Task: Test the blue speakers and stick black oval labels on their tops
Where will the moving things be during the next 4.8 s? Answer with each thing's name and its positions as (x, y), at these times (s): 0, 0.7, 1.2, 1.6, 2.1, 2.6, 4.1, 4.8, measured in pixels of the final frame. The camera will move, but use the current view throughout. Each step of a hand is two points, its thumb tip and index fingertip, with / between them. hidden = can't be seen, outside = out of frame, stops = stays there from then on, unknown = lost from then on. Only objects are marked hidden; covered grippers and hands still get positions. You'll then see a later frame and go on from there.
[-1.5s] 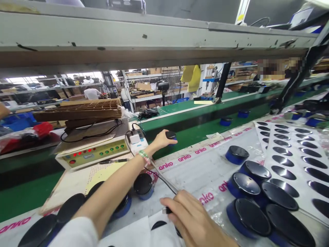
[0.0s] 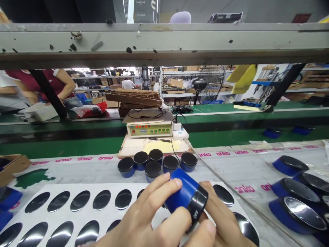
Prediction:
blue speaker with black top: (186, 197) (185, 208) (155, 184) (188, 183) hidden hidden hidden hidden
blue speaker with black top: (189, 162) (189, 162) (189, 162) (189, 161) (201, 163) (186, 189) (175, 178) (178, 180)
thin black test cable: (174, 150) (174, 151) (201, 154) (172, 135) stops
left hand: (183, 217)/(201, 225) (207, 246)/(207, 200) (164, 199)/(160, 167) (191, 196)/(194, 173) (210, 191)/(191, 141) (194, 212)/(189, 170) (180, 194)/(180, 167) (180, 196)/(184, 168)
right hand: (196, 206)/(190, 212) (205, 214)/(195, 220) (222, 180)/(219, 180) (192, 166)/(185, 153) (216, 178)/(215, 152) (203, 196)/(196, 172) (203, 195)/(198, 159) (200, 194)/(197, 158)

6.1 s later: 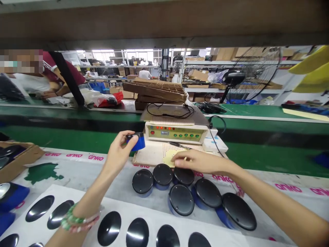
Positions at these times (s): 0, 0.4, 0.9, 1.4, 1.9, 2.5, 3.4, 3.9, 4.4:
blue speaker with black top: (136, 142) (142, 147) (143, 147) (142, 147) (142, 148) (146, 145) outside hidden hidden
left hand: (137, 137)/(135, 134) (143, 153)/(144, 142) (142, 152)/(145, 142) (142, 152)/(145, 142) (144, 151)/(145, 142) (150, 152)/(141, 130) outside unknown
right hand: (174, 163)/(172, 164) (164, 158)/(164, 157) (164, 154)/(163, 156) (162, 153)/(163, 155) (162, 153)/(163, 154) (158, 142)/(161, 145) unknown

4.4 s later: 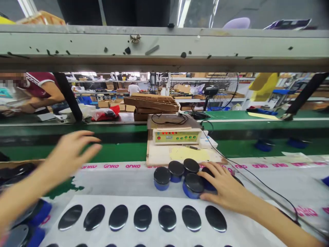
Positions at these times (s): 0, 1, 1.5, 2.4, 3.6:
blue speaker with black top: (162, 178) (191, 163) (179, 180) (128, 175) (128, 175)
blue speaker with black top: (176, 171) hidden hidden (169, 186) (147, 181)
left hand: (119, 154)/(116, 150) (200, 175)/(190, 147) (191, 190)/(188, 164) (189, 212)/(164, 167) (148, 189)/(143, 177)
right hand: (201, 192)/(196, 175) (206, 179)/(198, 152) (191, 179)/(184, 171) (171, 181)/(160, 172) (213, 198)/(200, 178)

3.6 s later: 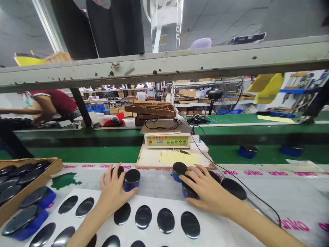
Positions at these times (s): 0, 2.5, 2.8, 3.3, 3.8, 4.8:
blue speaker with black top: (118, 172) outside outside outside outside (113, 156)
blue speaker with black top: (132, 180) (131, 174) stops
black oval label: hidden outside outside outside outside (113, 154)
left hand: (132, 186)/(129, 176) outside/(180, 233) outside/(165, 224) outside/(169, 226) outside/(167, 223) (132, 162)/(128, 155)
right hand: (187, 199)/(178, 179) (215, 245)/outside (193, 246)/outside outside outside (198, 235)/(181, 229)

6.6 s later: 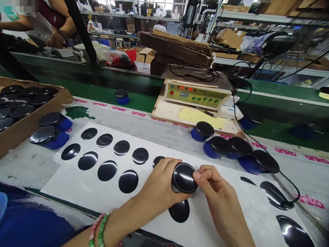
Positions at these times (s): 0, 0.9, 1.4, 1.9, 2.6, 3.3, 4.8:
blue speaker with black top: (261, 163) (261, 163) (261, 163) (261, 163) (255, 158) (264, 163) (237, 149)
blue speaker with black top: (183, 179) (193, 182) (163, 131) (133, 79) stops
blue speaker with black top: (203, 131) (203, 131) (203, 131) (195, 130) (184, 133) (146, 124) (146, 124)
blue speaker with black top: (218, 148) (218, 148) (218, 148) (218, 148) (218, 148) (222, 148) (176, 129)
black oval label: (185, 178) (194, 180) (177, 123) (164, 81) stops
left hand: (189, 194)/(183, 163) (187, 192)/(193, 165) (162, 92)/(159, 83) (200, 138)/(205, 125) (183, 137)/(194, 128) (224, 159)/(233, 139) (199, 151)/(206, 126)
right hand: (195, 172)/(199, 184) (199, 170)/(209, 172) (210, 212)/(206, 187) (221, 204)/(214, 182) (248, 159)/(251, 145) (262, 163)/(255, 146) (244, 152)/(242, 135)

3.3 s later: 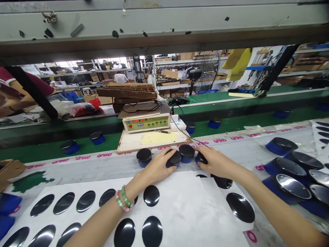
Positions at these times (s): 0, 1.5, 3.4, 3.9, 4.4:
blue speaker with black top: (202, 158) (184, 155) stops
blue speaker with black top: (173, 159) (128, 160) (128, 160) (128, 160) (151, 218)
black oval label: (152, 231) (152, 231) (152, 231) (162, 235) (185, 218)
left hand: (176, 168)/(177, 149) (153, 170)/(153, 148) (134, 204)/(132, 183) (133, 190)/(131, 172) (158, 229)/(152, 192)
right hand: (199, 159)/(192, 148) (184, 156)/(180, 144) (161, 231)/(151, 211) (170, 236)/(161, 246) (184, 204)/(192, 216)

